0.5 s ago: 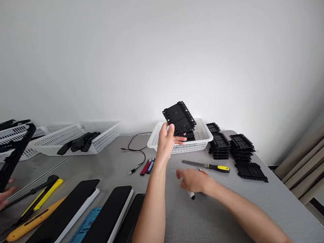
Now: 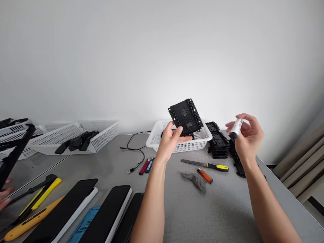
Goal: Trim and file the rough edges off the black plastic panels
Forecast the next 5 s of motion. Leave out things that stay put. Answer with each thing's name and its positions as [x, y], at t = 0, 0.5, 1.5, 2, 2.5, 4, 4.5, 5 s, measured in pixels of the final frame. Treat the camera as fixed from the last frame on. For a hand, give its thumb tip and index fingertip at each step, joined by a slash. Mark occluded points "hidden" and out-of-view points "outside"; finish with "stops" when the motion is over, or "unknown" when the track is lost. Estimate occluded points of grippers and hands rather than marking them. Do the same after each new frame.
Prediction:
black plastic panel: [186, 117] [199, 125] [202, 125] [200, 127] [200, 130] [206, 135] [206, 136] [178, 120]
white marker pen: [236, 128] [221, 133] [223, 133] [239, 139] [224, 143] [227, 135] [225, 135] [227, 129]
left hand: [186, 126]/[183, 121] [196, 134]/[195, 129] [198, 133]/[196, 129] [197, 133]/[195, 129] [197, 133]/[194, 134] [201, 140]/[198, 137] [203, 140]/[199, 138] [176, 124]/[173, 125]
right hand: [231, 124]/[233, 118] [206, 135]/[203, 140] [209, 136]/[206, 141] [221, 132]/[214, 131] [211, 138]/[203, 138] [217, 130]/[220, 131] [216, 131]/[217, 132] [213, 133]/[221, 123]

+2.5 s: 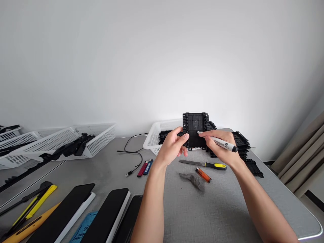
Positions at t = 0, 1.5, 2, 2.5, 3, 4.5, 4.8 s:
black plastic panel: [196, 130] [202, 135] [203, 136] [174, 121] [157, 121] [180, 119] [181, 127]
white marker pen: [219, 142] [222, 134] [221, 134] [222, 128] [177, 174] [165, 214] [165, 214]
left hand: [192, 133]/[191, 134] [197, 140]/[194, 137] [198, 140]/[195, 138] [172, 125]/[170, 127] [156, 125]/[155, 127] [175, 119]/[172, 117] [176, 130]/[175, 126]
right hand: [207, 138]/[199, 138] [212, 130]/[215, 130] [211, 131]/[213, 131] [208, 133]/[216, 123] [175, 177]/[168, 181] [187, 120]/[187, 121] [187, 128]/[189, 128]

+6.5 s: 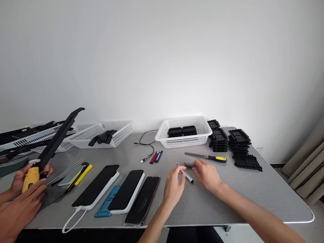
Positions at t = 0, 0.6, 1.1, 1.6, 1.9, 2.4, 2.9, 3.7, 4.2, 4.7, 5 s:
white marker pen: [186, 175] [188, 170] stops
black plastic panel: [247, 162] [246, 161] [235, 152] [189, 141] [187, 145] [191, 146] [195, 149] [199, 150] [203, 154] [208, 156] [208, 156]
orange lighter: [204, 165] [204, 165] [204, 165] [204, 163] [204, 162] [208, 155] [210, 155] [200, 162] [198, 167] [200, 165] [201, 166]
left hand: [184, 174]/[187, 169] [192, 177]/[193, 171] [194, 166]/[197, 163] [182, 144]/[184, 148] [181, 149]/[183, 152] [184, 151]/[185, 153] [187, 153]/[189, 154] [193, 156]/[192, 155] [195, 159]/[194, 158] [197, 163]/[198, 160] [198, 163]/[199, 160]
right hand: [197, 168]/[195, 166] [244, 168]/[239, 165] [231, 161]/[227, 157] [203, 153]/[198, 150] [203, 163]/[203, 162] [206, 155]/[205, 155] [206, 151]/[210, 156] [201, 156]/[200, 164] [197, 160]/[198, 167] [198, 160]/[199, 167] [200, 160]/[200, 166]

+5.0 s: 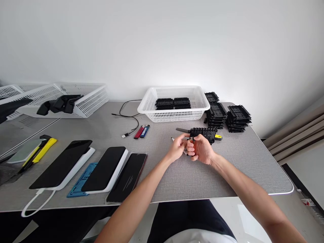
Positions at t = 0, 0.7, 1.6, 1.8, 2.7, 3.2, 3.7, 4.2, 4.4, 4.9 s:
black plastic panel: [203, 134] [199, 132] [196, 130] [198, 131] [189, 125] [195, 134] [190, 131] [196, 133] [198, 135] [198, 135]
orange lighter: [195, 146] [201, 143] [208, 134] [203, 141] [212, 133] [211, 133] [210, 133] [199, 142] [199, 143] [202, 142]
left hand: [190, 142]/[192, 139] [189, 139]/[189, 136] [187, 137]/[187, 134] [189, 139]/[190, 135] [185, 136]/[182, 131] [188, 136]/[190, 131] [187, 135]/[186, 132] [190, 140]/[191, 136] stops
right hand: [193, 139]/[193, 145] [200, 135]/[200, 140] [208, 130]/[209, 135] [203, 133]/[203, 138] [200, 130]/[207, 132] [198, 131]/[204, 136] [208, 130]/[205, 133] [197, 136]/[197, 143] [198, 138]/[198, 143] [200, 136]/[200, 141]

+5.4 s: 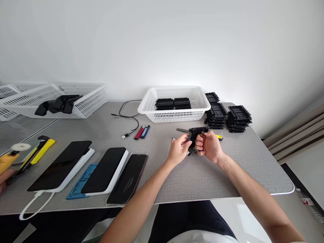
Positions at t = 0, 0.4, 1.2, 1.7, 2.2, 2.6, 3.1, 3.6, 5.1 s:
black plastic panel: [198, 134] [199, 134] [194, 133] [192, 132] [198, 133] [201, 135] [201, 135] [196, 133] [188, 128]
orange lighter: [204, 141] [202, 142] [214, 131] [205, 139] [196, 148] [196, 149] [198, 148] [206, 139] [208, 133]
left hand: [193, 141]/[194, 137] [193, 141]/[193, 137] [183, 133]/[186, 133] [186, 139]/[182, 136] [190, 140]/[186, 138] [191, 140]/[189, 138] [191, 141]/[190, 140] [188, 137]/[185, 135] [185, 137]/[178, 133]
right hand: [203, 134]/[203, 140] [199, 135]/[199, 142] [203, 130]/[206, 131] unknown

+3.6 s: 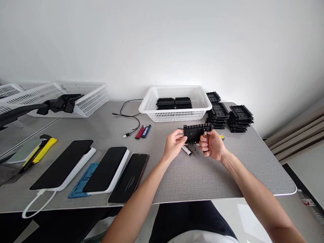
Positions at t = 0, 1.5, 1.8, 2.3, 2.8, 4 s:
black plastic panel: [197, 132] [189, 128] [194, 132] [196, 135] [198, 133] [200, 134]
orange lighter: [208, 139] [209, 133] [211, 132] [212, 131] [201, 141] [205, 142]
left hand: [189, 137]/[186, 135] [186, 137]/[180, 133] [194, 141]/[188, 133] [190, 137]/[189, 132] [192, 139]/[191, 133] [194, 140]/[193, 134]
right hand: [206, 134]/[207, 140] [198, 133]/[206, 137] [200, 133]/[207, 134] [206, 130]/[210, 132] [199, 136]/[199, 143] [204, 134]/[203, 140]

